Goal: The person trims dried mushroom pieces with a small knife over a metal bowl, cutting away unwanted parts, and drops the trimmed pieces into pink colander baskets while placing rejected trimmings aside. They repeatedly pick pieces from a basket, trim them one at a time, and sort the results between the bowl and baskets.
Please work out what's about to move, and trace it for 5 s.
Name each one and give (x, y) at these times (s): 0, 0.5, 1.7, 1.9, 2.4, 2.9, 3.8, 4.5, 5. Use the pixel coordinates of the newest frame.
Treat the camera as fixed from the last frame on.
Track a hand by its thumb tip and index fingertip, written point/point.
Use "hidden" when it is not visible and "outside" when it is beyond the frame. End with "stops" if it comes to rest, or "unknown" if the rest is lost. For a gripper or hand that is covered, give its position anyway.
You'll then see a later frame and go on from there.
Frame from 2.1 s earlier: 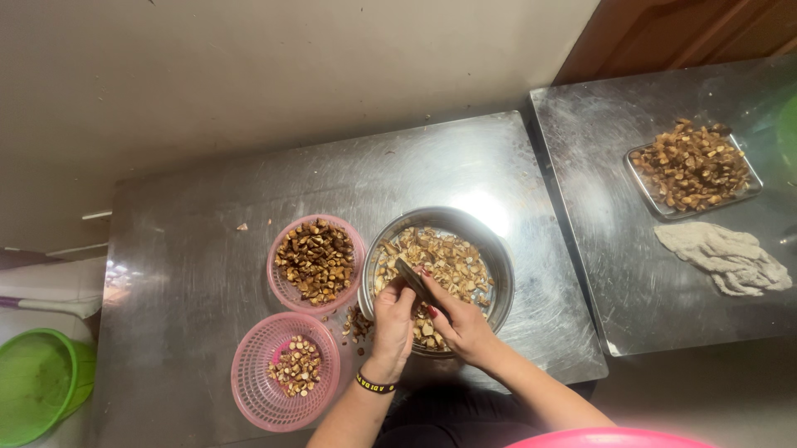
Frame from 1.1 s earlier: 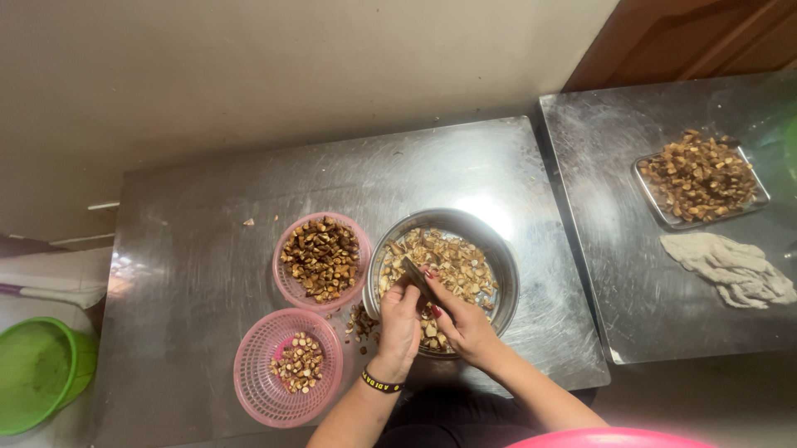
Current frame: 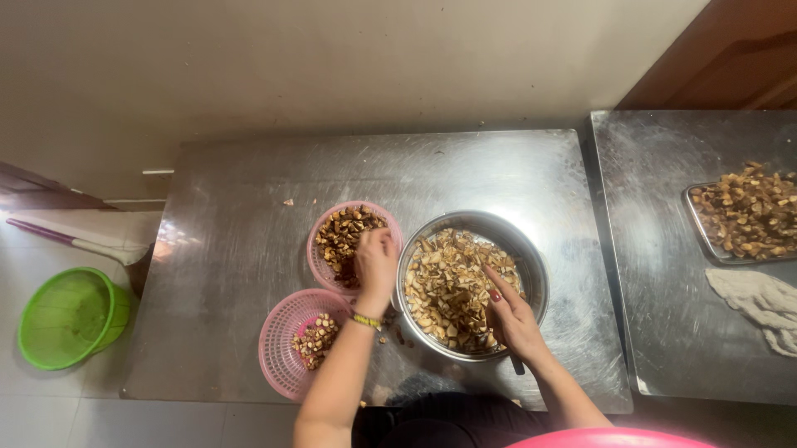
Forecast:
small knife: (497, 319) (493, 322) (459, 303) (464, 301) (474, 303) (492, 305) (484, 304) (497, 312) (473, 294)
dried mushroom piece: hidden (375, 230) hidden hidden (451, 277) (464, 274) (458, 270) (458, 266) (455, 276)
left hand: (392, 232)/(390, 227) (379, 231)/(375, 221) (445, 286)/(453, 262) (450, 293)/(458, 271) (453, 282)/(460, 265) (462, 281)/(469, 264) (456, 275)/(466, 262) (451, 275)/(461, 260) (460, 279)/(469, 264)
right hand: (494, 299)/(489, 270) (486, 301)/(479, 274) (461, 320)/(459, 278) (462, 316)/(466, 279) (473, 311)/(471, 273) (494, 290)/(473, 274) (480, 302)/(475, 267) (496, 292)/(494, 259) (471, 306)/(474, 275)

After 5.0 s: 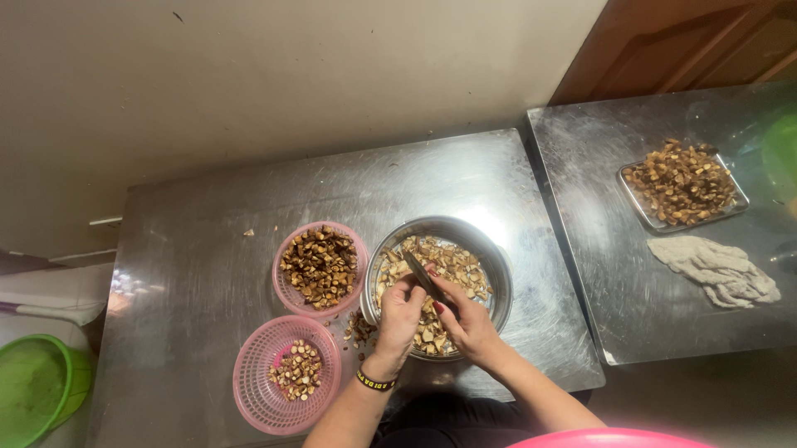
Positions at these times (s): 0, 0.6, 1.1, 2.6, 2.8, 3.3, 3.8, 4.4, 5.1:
small knife: (438, 296) (441, 301) (438, 298) (454, 311) (438, 302) (433, 300) (447, 297) (448, 306) (445, 299)
left hand: (424, 284)/(431, 268) (416, 278)/(426, 265) (423, 285)/(432, 269) (417, 281)/(420, 265) (416, 280)/(410, 261) (413, 282)/(401, 258) (412, 278)/(392, 254) (415, 274)/(395, 251) (413, 278)/(399, 256)
right hand: (438, 308)/(437, 277) (442, 307)/(433, 272) (439, 304)/(430, 278) (448, 294)/(437, 264) (438, 307)/(429, 271) (432, 310)/(428, 270) (443, 297)/(438, 264) stops

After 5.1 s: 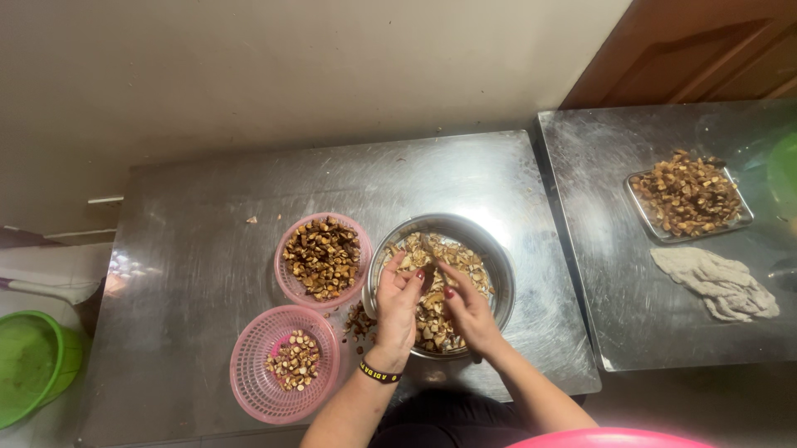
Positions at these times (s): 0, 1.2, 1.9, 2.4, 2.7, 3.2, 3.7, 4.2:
small knife: (450, 296) (470, 321) (412, 324) (387, 337) (388, 343) (381, 342) (381, 346) (395, 342)
dried mushroom piece: hidden (352, 262) (371, 278) (349, 321) (350, 335) (353, 335) (343, 327) (348, 312)
left hand: (418, 274)/(405, 251) (354, 262)/(352, 259) (368, 275)/(369, 267) (357, 329)/(366, 307) (358, 341)/(362, 315) (351, 341)/(349, 339) (340, 335)/(342, 321) (346, 320)/(342, 306)
right hand: (446, 292)/(439, 264) (464, 297)/(457, 268) (408, 322)/(402, 282) (394, 348)/(379, 301) (389, 357)/(372, 311) (381, 351)/(366, 325) (366, 335)/(349, 310) (383, 323)/(367, 302)

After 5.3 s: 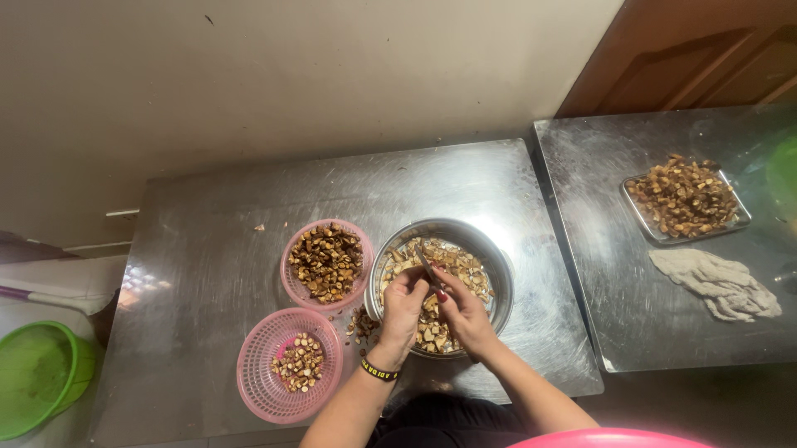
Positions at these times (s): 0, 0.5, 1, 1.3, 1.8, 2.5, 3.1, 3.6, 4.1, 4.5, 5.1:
small knife: (443, 296) (449, 298) (435, 288) (463, 299) (433, 288) (432, 292) (436, 297) (432, 290) (436, 297) (433, 290) (431, 297)
left hand: (425, 280)/(428, 267) (414, 272)/(420, 261) (420, 277)/(422, 266) (407, 268)/(413, 260) (415, 277)/(420, 268) (411, 275)/(417, 268) (407, 272)/(413, 265) (414, 277)/(419, 267) (408, 273)/(413, 269) (415, 278)/(421, 272) (408, 274)/(414, 269)
right hand: (442, 297)/(436, 270) (443, 298)/(438, 263) (433, 293)/(429, 269) (460, 271)/(452, 246) (428, 292)/(426, 264) (428, 298)/(423, 267) (433, 301)/(426, 264) (430, 292)/(425, 270) (432, 300)/(424, 269) (428, 295)/(425, 270) (428, 302)/(423, 267)

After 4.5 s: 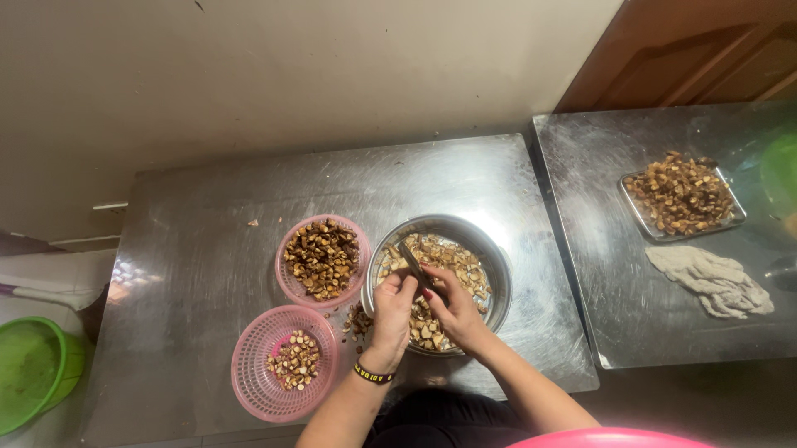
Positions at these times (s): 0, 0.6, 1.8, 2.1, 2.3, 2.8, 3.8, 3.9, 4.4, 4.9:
small knife: (432, 289) (430, 295) (468, 320) (471, 323) (469, 323) (469, 322) (378, 347) (375, 349) (373, 357) (386, 354)
dried mushroom piece: hidden hidden hidden hidden hidden (312, 264) (343, 326) (345, 328) (341, 341) (354, 343)
left hand: (414, 276)/(419, 270) (407, 272)/(413, 267) (401, 286)/(411, 272) (329, 267)/(333, 263) (313, 275)/(318, 273) (317, 259)/(317, 247) (339, 326)/(339, 314) (340, 327)/(338, 315) (340, 343)/(336, 338) (342, 346)/(344, 336)
right hand: (427, 294)/(424, 268) (427, 301)/(422, 266) (462, 297)/(459, 265) (463, 298)/(453, 272) (461, 299)/(453, 270) (462, 299)/(452, 273) (371, 343)/(356, 309) (373, 350)/(357, 314) (370, 358)/(353, 330) (367, 330)/(353, 314)

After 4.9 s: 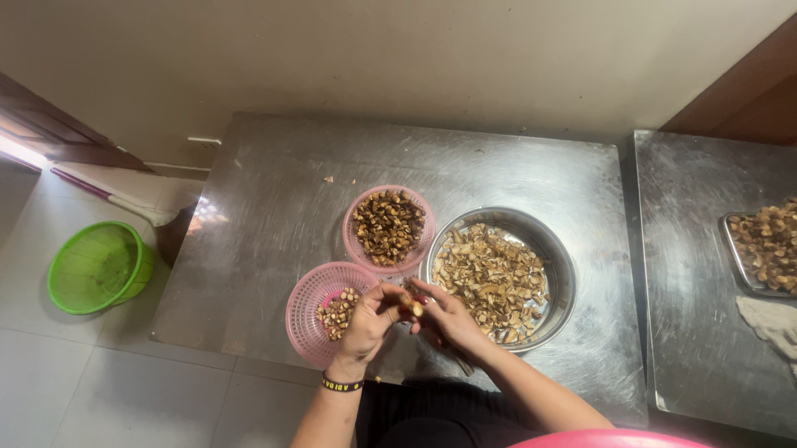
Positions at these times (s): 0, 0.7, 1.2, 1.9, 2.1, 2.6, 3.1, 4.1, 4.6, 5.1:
small knife: (437, 329) (451, 313) (496, 307) (501, 292) (504, 311) (530, 307) (492, 289) (496, 288) (511, 289) (497, 286)
dried mushroom piece: (415, 307) (426, 281) (480, 259) (480, 270) (485, 268) (469, 252) (475, 253) (478, 253) (485, 256) (477, 252)
left hand: (403, 307)/(407, 298) (430, 288)/(439, 262) (471, 274)/(477, 254) (481, 275)/(490, 257) (481, 272)/(489, 258) (457, 257)/(468, 246) (471, 260)/(480, 249) (476, 259)/(485, 249) (478, 260)/(486, 251) (473, 256)/(483, 246)
right hand: (425, 301)/(413, 283) (450, 321)/(442, 282) (490, 307)/(490, 271) (497, 301)/(500, 268) (499, 293)/(488, 270) (532, 273)/(529, 254) (487, 299)/(491, 261) (493, 299)/(495, 261) (515, 272)/(498, 259) (492, 297)/(495, 258)

